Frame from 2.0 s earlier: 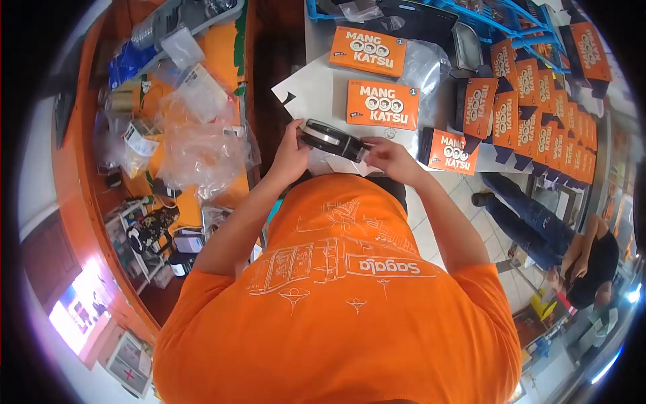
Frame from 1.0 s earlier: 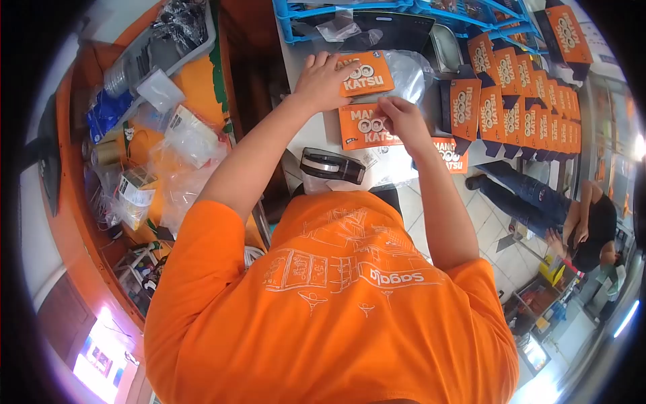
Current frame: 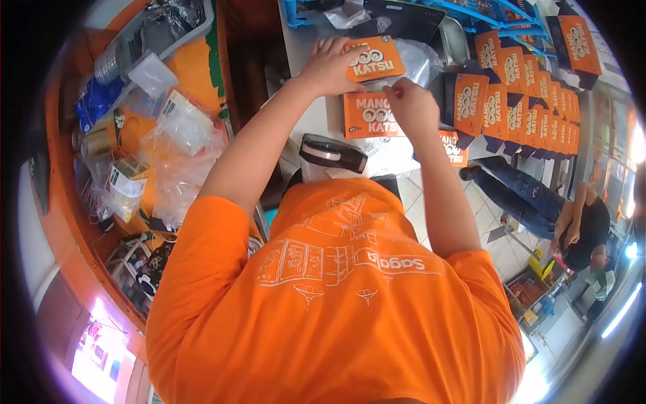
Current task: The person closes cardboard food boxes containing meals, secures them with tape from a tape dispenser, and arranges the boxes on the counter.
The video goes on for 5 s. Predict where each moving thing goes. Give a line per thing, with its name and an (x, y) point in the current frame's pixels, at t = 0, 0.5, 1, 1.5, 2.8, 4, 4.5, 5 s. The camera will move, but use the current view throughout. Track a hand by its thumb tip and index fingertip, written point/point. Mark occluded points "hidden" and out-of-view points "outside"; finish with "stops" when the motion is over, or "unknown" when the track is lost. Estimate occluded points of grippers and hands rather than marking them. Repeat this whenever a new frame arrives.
black tape dispenser: (333, 154) (336, 157) (327, 124) (326, 128) (326, 128) (357, 129) (325, 141) (283, 135)
flat white cardboard box blank: (318, 121) (318, 121) (318, 121) (318, 121) (318, 121) (190, 108) (127, 124) (127, 124)
crumpled clear plastic bag: (184, 180) (184, 180) (184, 180) (184, 180) (184, 180) (184, 180) (201, 182) (188, 196)
left hand: (360, 82)/(366, 46) (315, 172)/(318, 135) (308, 130)/(308, 96) (393, 179)/(402, 164) (264, 108)/(256, 103) (129, 130)/(127, 110) (181, 169)/(177, 174) (208, 180)/(197, 172)
right hand: (386, 92)/(395, 93) (354, 172)/(357, 142) (346, 149)/(355, 122) (469, 162)/(471, 164) (454, 178)/(466, 169) (366, 145)/(378, 123) (347, 159)/(353, 131) (310, 151)/(314, 122)

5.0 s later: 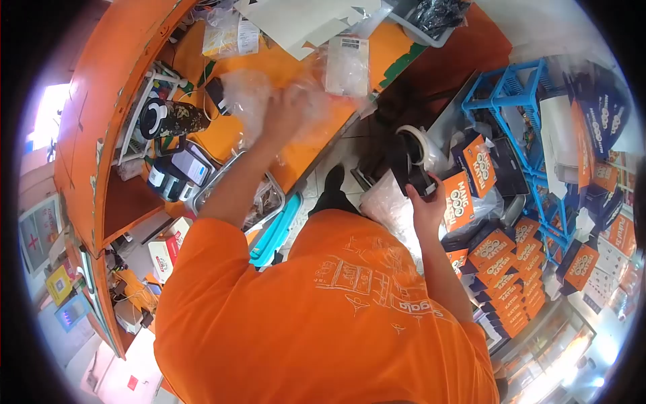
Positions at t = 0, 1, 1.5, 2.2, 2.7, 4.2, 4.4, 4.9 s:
black tape dispenser: (412, 162) (308, 109) stops
orange Mang Katsu food box: (456, 201) (456, 201) (453, 201) (443, 187) (446, 188) (276, 145) (264, 147) (267, 138)
crumpled clear plastic bag: (273, 104) (251, 87) stops
left hand: (300, 115)/(302, 99) (414, 181)/(426, 168) (438, 206)/(464, 195) (406, 215)/(412, 213) (438, 191)/(443, 159) (269, 146)/(262, 130) (263, 139)/(254, 125) (367, 168)/(376, 155)
right hand: (407, 187)/(426, 174) (435, 245)/(448, 244) (441, 265)/(457, 262) (424, 231)/(422, 227) (458, 210)/(455, 205) (294, 178)/(307, 142) (391, 215)/(404, 197) (443, 260)/(463, 236)

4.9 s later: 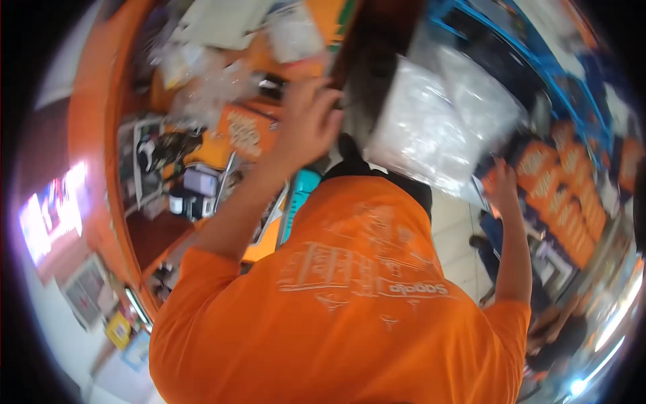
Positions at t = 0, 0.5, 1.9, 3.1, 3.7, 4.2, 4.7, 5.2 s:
orange Mang Katsu food box: (493, 185) (260, 143) (239, 136) stops
orange Mang Katsu food box: (533, 164) (533, 164) (525, 171) (497, 176) (492, 183) (493, 192) (494, 195) (489, 188)
left hand: (336, 111)/(337, 94) (292, 157)/(254, 125) (523, 170)/(526, 155) (490, 178)/(485, 158) (489, 184)/(480, 161) (472, 206)/(491, 197) (481, 212)/(499, 197) (474, 201)/(491, 196)
right hand: (484, 192)/(496, 158) (267, 153)/(240, 79) (491, 186)/(491, 182) (511, 187)/(510, 178) (503, 187)/(507, 180) (484, 210)/(496, 188) (487, 211)/(497, 192) (488, 208)/(492, 189)

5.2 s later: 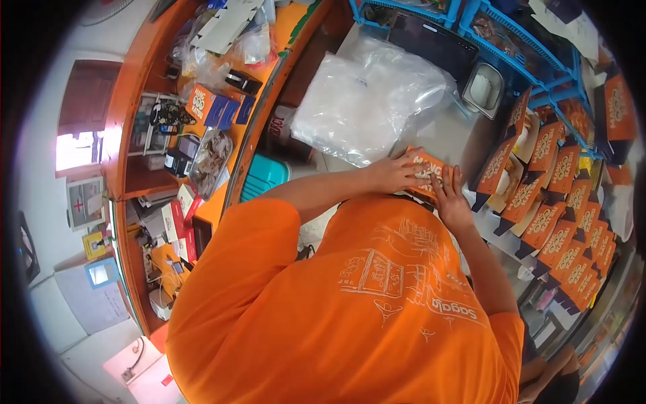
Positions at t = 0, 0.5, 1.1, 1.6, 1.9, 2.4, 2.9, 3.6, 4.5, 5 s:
orange Mang Katsu food box: (425, 174) (449, 160) (452, 176) (448, 174) (447, 173) (447, 170) (448, 165) (376, 126) (334, 90) (334, 90)
orange Mang Katsu food box: (499, 172) (499, 172) (499, 172) (499, 172) (499, 172) (499, 172) (499, 172) (499, 172) (499, 172) (462, 172)
left hand: (407, 189)/(427, 182) (433, 177)/(446, 159) (445, 187)/(457, 174) (442, 178)/(454, 166) (434, 173)/(447, 159) (435, 189)/(451, 171) (428, 176)/(449, 156) (365, 148)/(371, 115) (433, 123)/(439, 101) (439, 133)/(445, 130)
right hand: (430, 202)/(431, 176) (448, 183)/(453, 162) (244, 82)/(252, 83) (250, 88)/(256, 90) (255, 92)/(257, 93) (268, 102)/(269, 105) (430, 184)/(427, 189) (456, 228)/(456, 227) (497, 193)/(505, 187) (470, 204)/(474, 197)

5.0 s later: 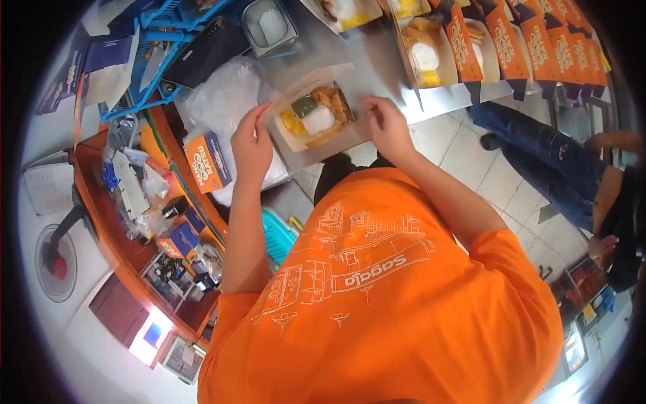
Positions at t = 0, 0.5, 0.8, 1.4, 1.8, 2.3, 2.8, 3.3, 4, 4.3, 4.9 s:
orange Mang Katsu food box: (314, 114) (298, 131) (303, 117) (301, 121) (290, 129) (317, 117) (315, 116) (317, 118) (317, 129) (319, 129) (315, 119)
left hand: (263, 116)/(267, 105) (245, 86)/(247, 76) (245, 140)/(246, 131) (238, 162)/(237, 154) (249, 142)/(249, 133) (290, 99)/(287, 100) (307, 127)/(290, 109) (297, 118)/(288, 107) (306, 138)/(282, 119) (318, 152)/(320, 128) (312, 140)/(320, 126)
right hand: (370, 114)/(367, 104) (312, 72)/(301, 42) (319, 119)/(315, 108) (315, 97)/(313, 91) (315, 106)/(310, 101) (332, 92)/(332, 78) (338, 107)/(350, 88) (335, 114)/(349, 107) (340, 126)/(349, 93) (333, 151)/(320, 129) (334, 143)/(319, 124)

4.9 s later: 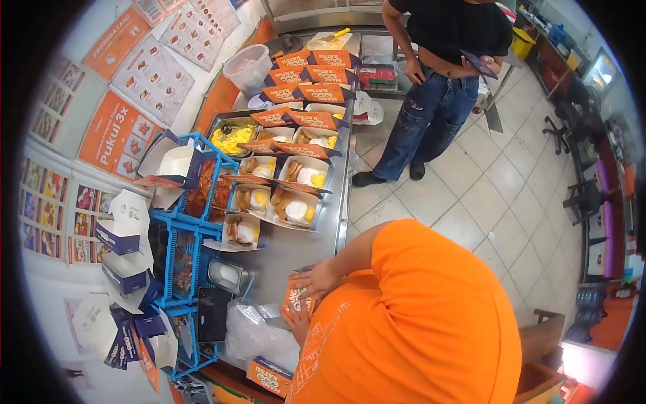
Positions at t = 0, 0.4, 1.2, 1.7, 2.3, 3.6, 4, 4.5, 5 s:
orange Mang Katsu food box: (299, 300) (301, 299) (255, 285) stops
orange Mang Katsu food box: (294, 208) (294, 208) (287, 222) (289, 235) (299, 293) (292, 296) stops
left hand: (310, 312)/(303, 300) (315, 310)/(303, 300) (284, 246)/(268, 242) (311, 256)/(298, 243) (297, 306)/(285, 311) (310, 310)/(293, 296) (308, 307)/(290, 297) (303, 303)/(293, 294) (304, 303)/(293, 293)
right hand: (318, 299)/(300, 299) (312, 298)/(297, 294) (319, 241)/(319, 231) (289, 210)/(284, 199) (302, 275)/(299, 263) (313, 293)/(290, 294) (313, 298)/(288, 291) (310, 297)/(292, 290) (313, 293)/(296, 289)

